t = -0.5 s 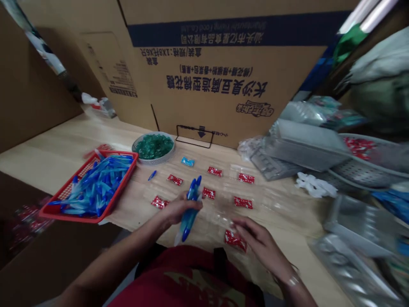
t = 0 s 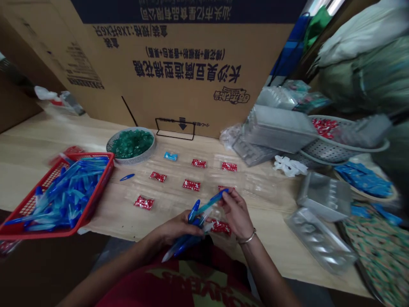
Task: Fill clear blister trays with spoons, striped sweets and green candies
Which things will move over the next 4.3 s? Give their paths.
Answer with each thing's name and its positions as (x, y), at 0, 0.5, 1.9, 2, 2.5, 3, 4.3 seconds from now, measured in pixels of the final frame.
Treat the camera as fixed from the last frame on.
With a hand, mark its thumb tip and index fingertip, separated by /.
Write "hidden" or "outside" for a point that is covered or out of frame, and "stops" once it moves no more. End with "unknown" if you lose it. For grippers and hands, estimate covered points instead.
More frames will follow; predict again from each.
bunch of blue spoons: (185, 235) (180, 218) (197, 228) (196, 227) (195, 217) (190, 215) (185, 204)
blue plastic spoon: (212, 202) (228, 207) (219, 210) stops
blue plastic spoon: hidden hidden (227, 174) (224, 172) (223, 174) (222, 172) (231, 159)
left hand: (205, 236)/(209, 222) (195, 211)/(192, 202) (213, 225)/(208, 217) (213, 225)/(209, 215) (211, 210)/(205, 202) (206, 207)/(203, 201) (190, 192)/(188, 189)
right hand: (225, 192)/(224, 191) (241, 208)/(241, 206) (233, 180)/(224, 175) (231, 175)/(223, 171) (230, 174)/(225, 173) (225, 175)/(223, 174) (223, 171)/(217, 168)

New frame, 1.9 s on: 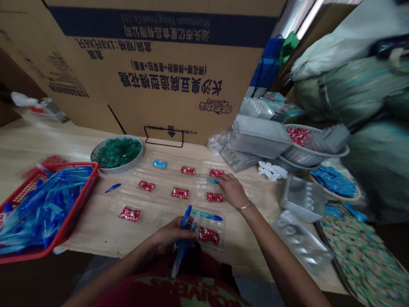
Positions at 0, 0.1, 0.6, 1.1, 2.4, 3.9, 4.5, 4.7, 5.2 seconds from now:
bunch of blue spoons: (183, 239) (181, 238) (180, 227) (176, 226) (171, 215) hidden hidden hidden hidden
blue plastic spoon: (214, 181) (212, 180) (211, 181) (210, 179) (219, 166) stops
blue plastic spoon: hidden hidden hidden hidden hidden (135, 218) (173, 229) (181, 194) (181, 182)
left hand: (197, 235)/(195, 227) (198, 235)/(195, 225) (197, 220)/(192, 212) (192, 217)/(190, 210) (176, 202)/(175, 199) (135, 205)/(140, 202) (168, 234)/(170, 232) (166, 221)/(167, 207) (113, 195)/(116, 192)
right hand: (220, 187)/(211, 183) (218, 182)/(211, 178) (218, 181)/(213, 181) (212, 182)/(210, 182) (210, 178)/(205, 176) (186, 154)/(191, 156) (165, 225)/(165, 227) (184, 192)/(185, 192) (181, 183)/(180, 183)

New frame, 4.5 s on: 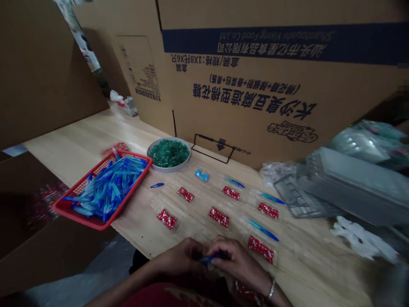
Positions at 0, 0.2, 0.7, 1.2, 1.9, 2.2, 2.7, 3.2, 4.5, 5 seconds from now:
blue plastic spoon: (211, 258) (222, 216) (223, 201) stops
blue spoon cap: (157, 185) (157, 185) (159, 186) (207, 225) (223, 246) (223, 250) hidden hidden hidden hidden
blue plastic spoon: hidden hidden hidden hidden hidden (170, 192) (240, 226) (206, 225) (210, 227) (210, 227)
blue plastic spoon: hidden hidden hidden hidden hidden hidden (172, 221) (190, 235) hidden (168, 234)
left hand: (210, 268)/(212, 265) (207, 246)/(209, 229) (159, 193)/(163, 191) (192, 225)/(201, 215) (129, 170)/(134, 166) (173, 182)/(174, 182) (190, 222)/(192, 217) (188, 242)/(195, 234) unknown
right hand: (208, 254)/(207, 254) (233, 220)/(231, 219) (227, 206)/(224, 204) (201, 228)/(200, 221) (226, 244)/(223, 243) (219, 235)/(211, 230) (231, 235)/(230, 233) (216, 231)/(217, 229) outside unknown

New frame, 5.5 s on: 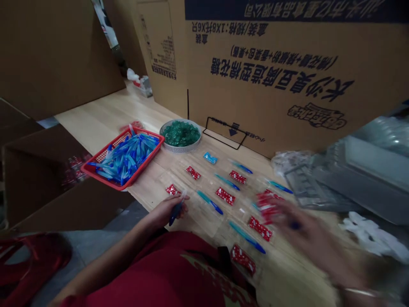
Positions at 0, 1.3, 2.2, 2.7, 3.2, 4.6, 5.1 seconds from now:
blue plastic spoon: (210, 203) (187, 180) (179, 180) stops
blue plastic spoon: (177, 207) hidden (208, 199) hidden hidden (210, 201) (210, 201)
blue plastic spoon: hidden hidden hidden (199, 183) (193, 180) (197, 162) (197, 162)
red candy packet: (268, 206) (203, 218) stops
left hand: (184, 197)/(188, 199) (174, 193)/(172, 179) (137, 147)/(135, 140) (193, 169)/(192, 169) (194, 172)/(197, 176) (156, 153)/(160, 150) (133, 170)/(135, 160)
right hand: (248, 218)/(241, 206) (190, 183)/(186, 180) (206, 200)/(202, 202) (196, 187)/(192, 183) (194, 190)/(190, 181) unknown

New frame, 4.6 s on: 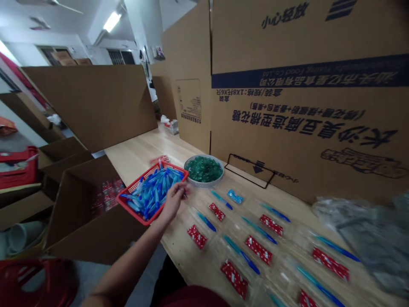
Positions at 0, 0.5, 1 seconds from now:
red basket of blue spoons: (152, 191) (152, 186) (151, 177)
left hand: (184, 189)/(188, 185) (160, 203)/(163, 192) (158, 187)/(159, 179)

